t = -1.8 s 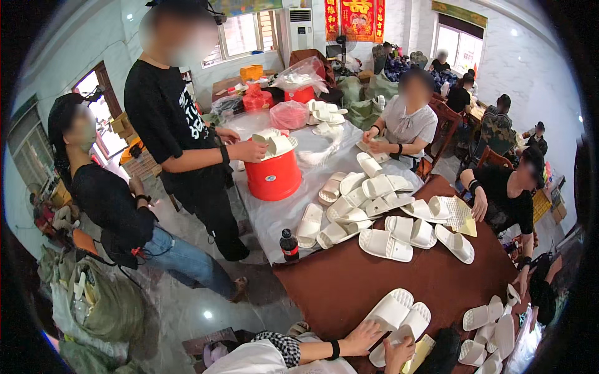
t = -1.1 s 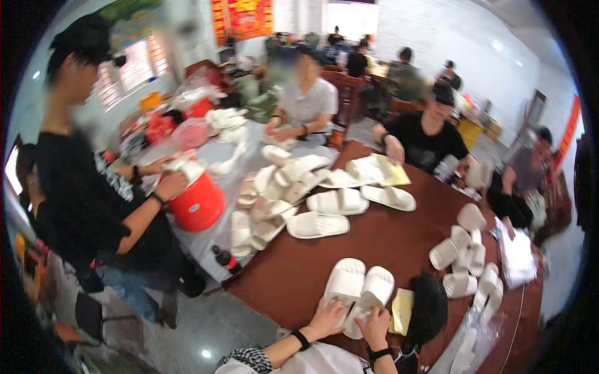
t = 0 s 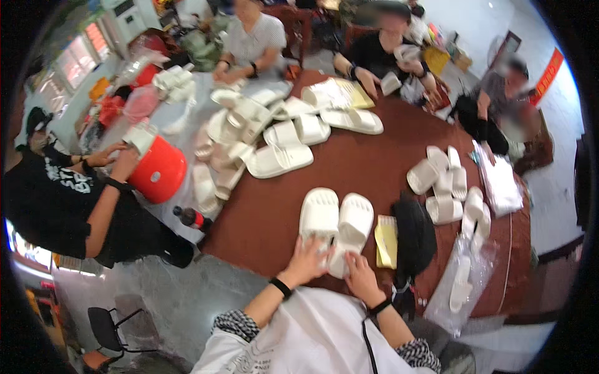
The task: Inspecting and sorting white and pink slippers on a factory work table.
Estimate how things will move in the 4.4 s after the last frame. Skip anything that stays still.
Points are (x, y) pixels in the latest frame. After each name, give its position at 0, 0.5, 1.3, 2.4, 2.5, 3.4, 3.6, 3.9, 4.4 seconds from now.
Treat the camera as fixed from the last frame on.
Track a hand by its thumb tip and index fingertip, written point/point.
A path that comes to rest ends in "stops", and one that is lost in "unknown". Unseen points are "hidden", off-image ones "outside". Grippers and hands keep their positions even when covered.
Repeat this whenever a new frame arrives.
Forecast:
white slipper: (318, 223) (318, 229) (321, 227) (319, 227) (319, 227) (320, 223) (317, 220) (301, 217) (299, 224)
white slipper: (352, 229) (351, 233) (354, 231) (352, 231) (352, 231) (354, 234) (347, 233) (338, 234) (337, 233)
left hand: (327, 270)/(333, 247) (313, 270)/(316, 253) (326, 274)/(324, 249) (323, 277)/(323, 253) (321, 277)/(321, 253) (329, 272)/(332, 244) (323, 273)/(332, 252) (311, 267)/(313, 248) (327, 269)/(318, 245)
right hand: (347, 276)/(349, 253) (348, 277)/(345, 259) (347, 277)/(348, 256) (349, 278)/(352, 258) (350, 275)/(354, 256) (362, 248)/(371, 228) (347, 242)/(351, 219) (342, 250)/(348, 229) (442, 206)/(447, 201)

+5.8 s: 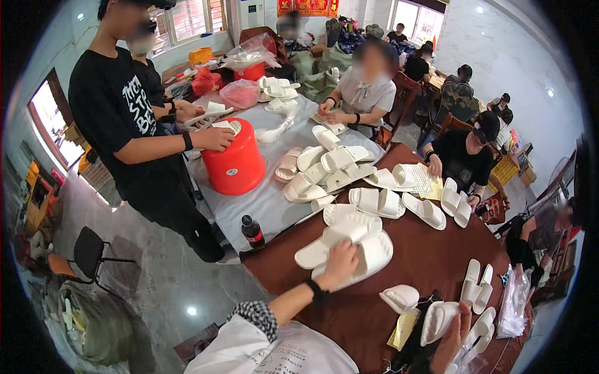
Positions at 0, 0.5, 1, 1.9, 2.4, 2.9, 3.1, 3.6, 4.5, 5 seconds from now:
white slipper: (329, 243) (330, 199) stops
white slipper: (401, 299) (394, 296) (326, 299) (345, 288) (347, 285) (345, 279) (345, 279) (347, 280) (346, 280) (349, 289)
white slipper: (438, 322) (427, 312) (372, 268) (367, 301) (370, 303) stops
left hand: (356, 256)/(354, 250) (345, 262)/(349, 249) (312, 294)/(310, 272) (339, 284)/(360, 273) (335, 320)/(351, 310) (330, 321)/(349, 314) (330, 321)/(351, 314) (331, 322)/(351, 314) (333, 324)/(352, 313) (341, 330)/(356, 317)
right hand: (458, 317)/(462, 304) (438, 326)/(449, 309) (364, 311)/(371, 299) (353, 324)/(373, 313) (362, 320)/(364, 317) (388, 337)/(391, 332) outside outside (363, 319)/(362, 316) (364, 322)/(367, 318)

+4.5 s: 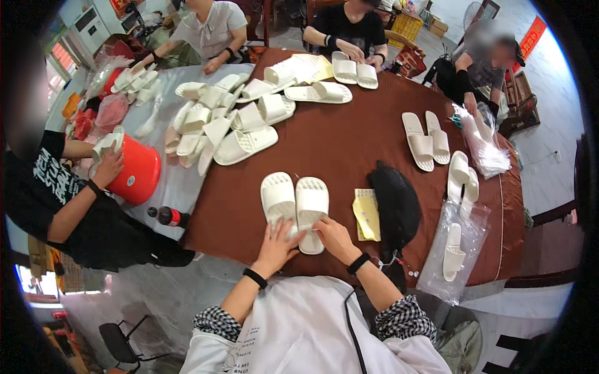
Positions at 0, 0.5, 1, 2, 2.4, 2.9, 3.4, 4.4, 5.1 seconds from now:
white slipper: (279, 204) (290, 209) (290, 205) (288, 205) (291, 204) (294, 208) (282, 206) (282, 207) (283, 211)
left hand: (297, 252)/(305, 231) (311, 251)/(315, 232) (312, 247)/(315, 228) (313, 248)/(316, 229) (312, 247)/(317, 228) (314, 249)/(322, 231) (298, 254)/(309, 236) (299, 256)/(309, 237) (278, 252)/(283, 235)
right hand: (319, 230)/(316, 228) (324, 232)/(323, 227) (327, 228)/(323, 222) (322, 227)/(322, 223) (324, 230)/(327, 225) (330, 232)/(333, 229) (378, 223)/(381, 224) (370, 229)/(375, 228) (370, 213)/(370, 212)

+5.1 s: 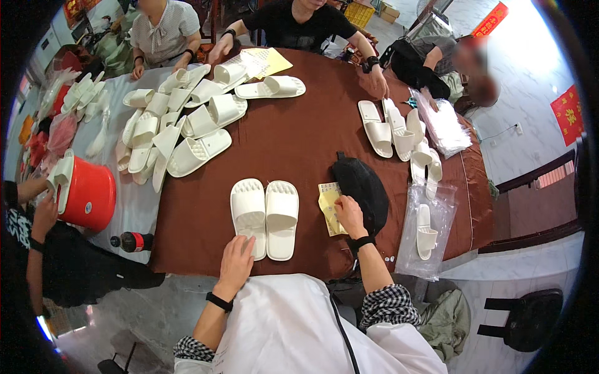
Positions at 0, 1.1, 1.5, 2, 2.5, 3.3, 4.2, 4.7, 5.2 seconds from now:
white slipper: (249, 215) (252, 213) (252, 213) (252, 212) (251, 212) (253, 211) (253, 210) (254, 210) (259, 207)
left hand: (251, 258)/(254, 239) (250, 261)/(254, 242) (249, 260)/(254, 242) (250, 260)/(257, 240) (252, 260)/(257, 240) (253, 259)/(259, 240) (255, 259)/(259, 239) (256, 258)/(260, 239) (264, 252)/(265, 236)
right hand: (338, 204)/(338, 204) (262, 238)/(265, 234) (259, 235)/(261, 231) (258, 234)/(260, 230) (259, 234)/(260, 230) (262, 232)/(262, 227) (263, 233)/(263, 228) (264, 233)/(264, 228) (270, 231)/(272, 227)

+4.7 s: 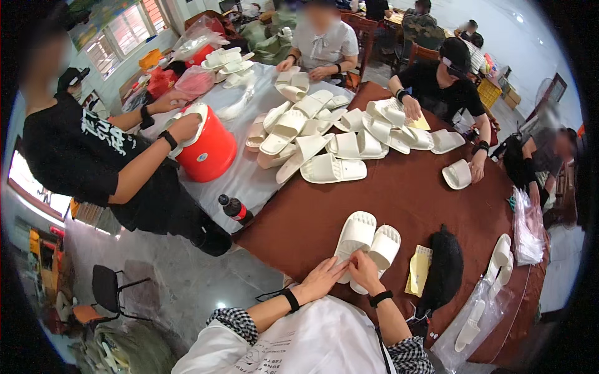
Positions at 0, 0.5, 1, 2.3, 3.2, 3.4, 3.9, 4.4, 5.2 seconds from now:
white slipper: (354, 240) (360, 240) (366, 242) hidden hidden hidden hidden (364, 241) (350, 240)
left hand: (331, 280)/(345, 266) (340, 279)/(349, 266) (346, 285)/(356, 277) (346, 289)/(356, 282) (344, 287)/(356, 280) (344, 287)/(357, 280) (345, 287)/(355, 280) (341, 289)/(354, 277) (334, 281)/(345, 264)
right hand: (351, 263)/(353, 258) (355, 264)/(359, 261) (360, 267)/(364, 264) (356, 267)/(360, 263) (357, 267)/(361, 264) (358, 268)/(362, 264) (361, 268)/(364, 263) (359, 268)/(361, 262) (401, 251)/(400, 250)

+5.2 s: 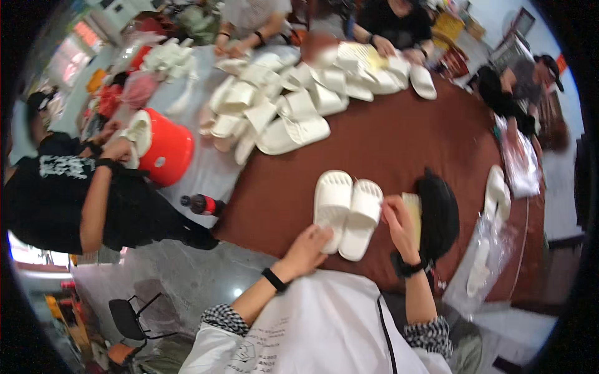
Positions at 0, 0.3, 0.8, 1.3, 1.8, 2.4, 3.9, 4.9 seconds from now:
white slipper: (331, 206) (336, 208) (335, 207) (341, 212) (328, 206) (317, 192) (284, 138) hidden
white slipper: (361, 218) (361, 218) (361, 218) (362, 219) (363, 222) (345, 216) (345, 216) (305, 120)
pink slipper: hidden hidden hidden hidden (482, 152) (482, 152) (482, 152) (432, 162)
pink slipper: hidden hidden hidden hidden (459, 125) (459, 125) (459, 125) (423, 131)
left hand: (324, 253)/(331, 233) (342, 246)/(348, 230) (362, 235)/(366, 214) (345, 210)/(351, 187) (321, 194)/(326, 172) (323, 242)/(321, 217) (343, 213)/(346, 188) (337, 170)/(335, 154)
right hand: (386, 209)/(384, 209) (393, 207)/(388, 215) (379, 210)/(376, 211) (362, 216)/(361, 196) (371, 211)/(370, 191) (390, 229)/(393, 213) (468, 169)/(469, 163) (434, 141)/(431, 142)

